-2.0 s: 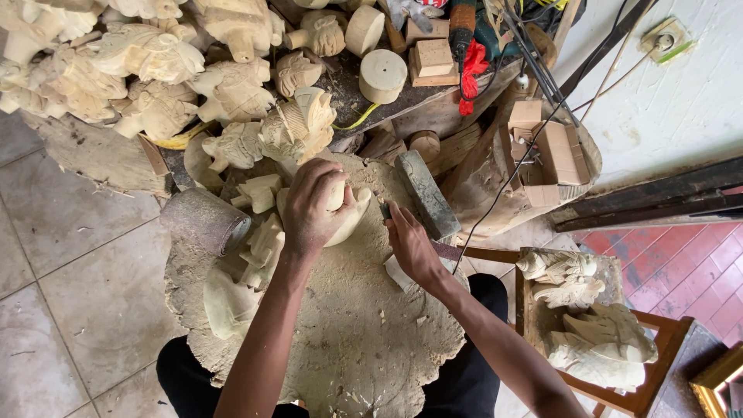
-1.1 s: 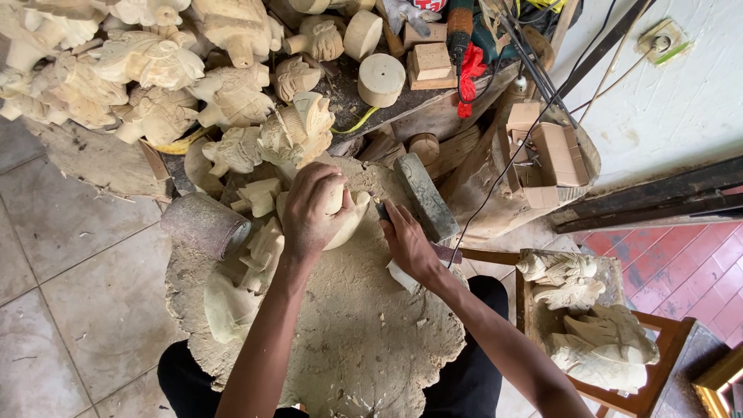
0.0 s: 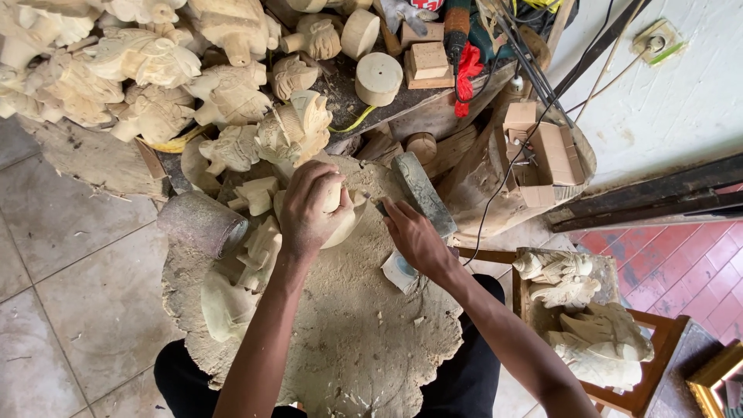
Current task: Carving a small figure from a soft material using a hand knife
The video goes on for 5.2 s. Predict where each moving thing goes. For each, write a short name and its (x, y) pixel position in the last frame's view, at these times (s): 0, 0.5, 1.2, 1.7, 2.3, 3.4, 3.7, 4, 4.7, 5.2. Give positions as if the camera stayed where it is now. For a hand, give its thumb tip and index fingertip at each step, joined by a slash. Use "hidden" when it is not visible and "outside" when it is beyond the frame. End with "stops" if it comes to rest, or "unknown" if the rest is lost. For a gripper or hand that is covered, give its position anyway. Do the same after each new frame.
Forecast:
dark-handled carving tool: (390, 217) (388, 221) (387, 221) (389, 219) (394, 203) (387, 208) stops
right hand: (385, 223)/(378, 204) (382, 225)/(374, 208) (379, 227)/(372, 209) (383, 225)/(376, 209) (387, 205)/(380, 194) (380, 209)/(371, 205) (379, 208)/(372, 210) (378, 208)/(372, 209) (376, 209)/(371, 210) (383, 219)/(369, 193)

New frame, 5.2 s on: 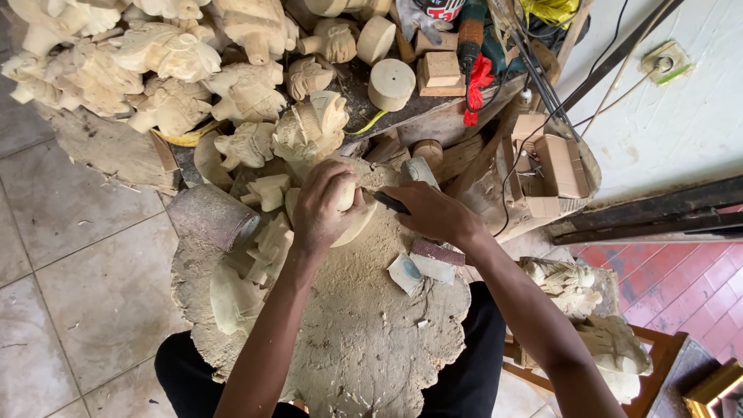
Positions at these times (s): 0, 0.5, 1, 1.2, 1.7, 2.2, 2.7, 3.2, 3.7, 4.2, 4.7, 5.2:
right hand: (394, 219)/(381, 193) (391, 216)/(380, 200) (392, 215)/(379, 201) (390, 216)/(378, 200) (391, 220)/(383, 203) (392, 225)/(384, 206) (396, 226)/(390, 209) (396, 226)/(390, 209) (396, 226)/(387, 209) (406, 204)/(408, 203) (402, 202)/(395, 201) (401, 202)/(395, 204)

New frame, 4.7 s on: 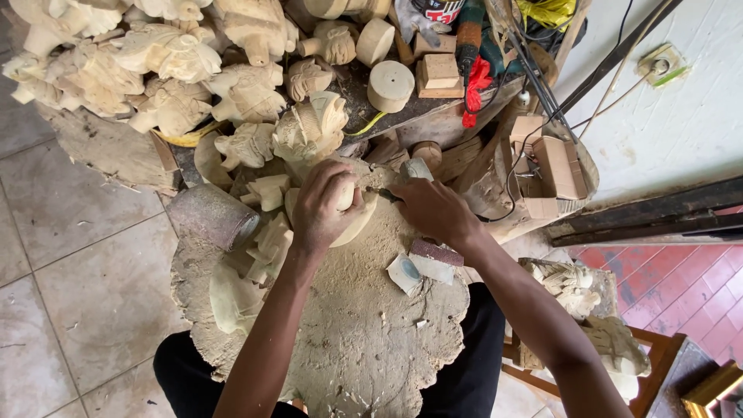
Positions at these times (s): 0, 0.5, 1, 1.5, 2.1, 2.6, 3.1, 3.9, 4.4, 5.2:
dark-handled carving tool: (403, 199) (402, 197) (398, 201) (397, 200) (397, 199) (392, 207) (392, 209) (394, 210) (394, 212) (394, 218)
right hand: (400, 202)/(393, 201) (400, 203)/(394, 204) (394, 207)/(389, 205) (394, 202)/(387, 200) (383, 198)/(391, 201) (383, 208)/(391, 212) (384, 210)/(391, 216) (390, 213)/(388, 216) (390, 214)/(388, 217) (391, 222)/(384, 212)

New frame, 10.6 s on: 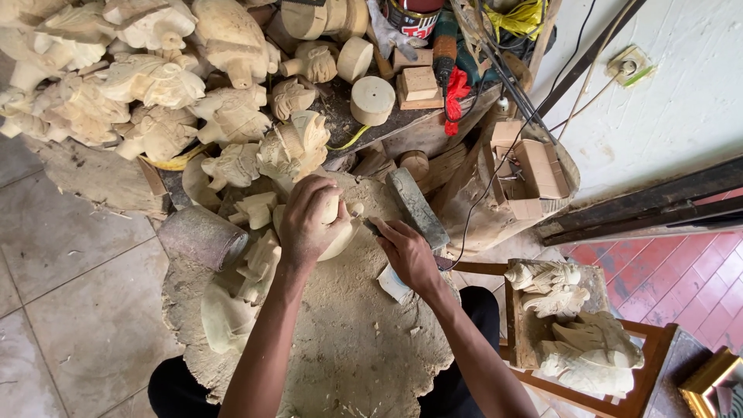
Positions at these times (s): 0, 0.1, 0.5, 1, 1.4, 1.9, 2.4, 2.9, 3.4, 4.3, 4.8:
pale wooden figure with rounded top and round base: (330, 221) (330, 221) (330, 220) (329, 222) (329, 221) (330, 220) (330, 220) (329, 221) (325, 215) (355, 221) (367, 223)
dark-handled carving tool: (383, 237) (386, 233) (386, 237) (387, 236) (390, 232) (388, 221) (385, 219) (385, 220) (411, 217) (411, 245) (405, 261)
left hand: (341, 199)/(339, 191) (340, 199)/(339, 191) (340, 199)/(339, 191) (339, 200)/(339, 191) (339, 199)/(339, 190) (339, 200)/(338, 191) (338, 200)/(337, 193) (340, 201)/(339, 191) (347, 202)/(313, 175) (393, 232)/(341, 185) (387, 233)/(356, 179)
right hand: (379, 240)/(371, 219) (382, 236)/(375, 215) (380, 238)/(375, 217) (382, 240)/(376, 216) (384, 235)/(376, 214) (384, 225)/(374, 209) (380, 223)/(367, 213) (380, 222)/(368, 213) (404, 222)/(398, 197) (407, 253)/(394, 233) (400, 269)/(384, 250)

